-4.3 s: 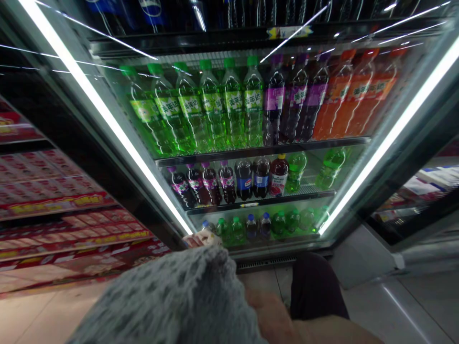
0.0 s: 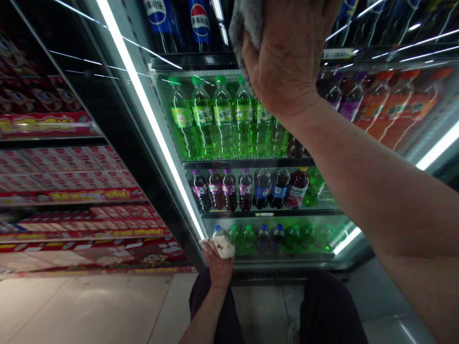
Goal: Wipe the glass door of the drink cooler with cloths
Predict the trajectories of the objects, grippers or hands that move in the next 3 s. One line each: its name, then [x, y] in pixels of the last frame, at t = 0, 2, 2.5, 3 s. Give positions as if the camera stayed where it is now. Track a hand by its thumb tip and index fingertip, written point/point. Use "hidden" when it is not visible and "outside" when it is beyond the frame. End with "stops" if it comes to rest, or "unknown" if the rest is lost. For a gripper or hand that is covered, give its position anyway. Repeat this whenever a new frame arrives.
gray textured cloth: [245, 29] [436, 202] [389, 206] [341, 211]
right hand: [236, 51]/outside [392, 203]/[409, 201] unknown

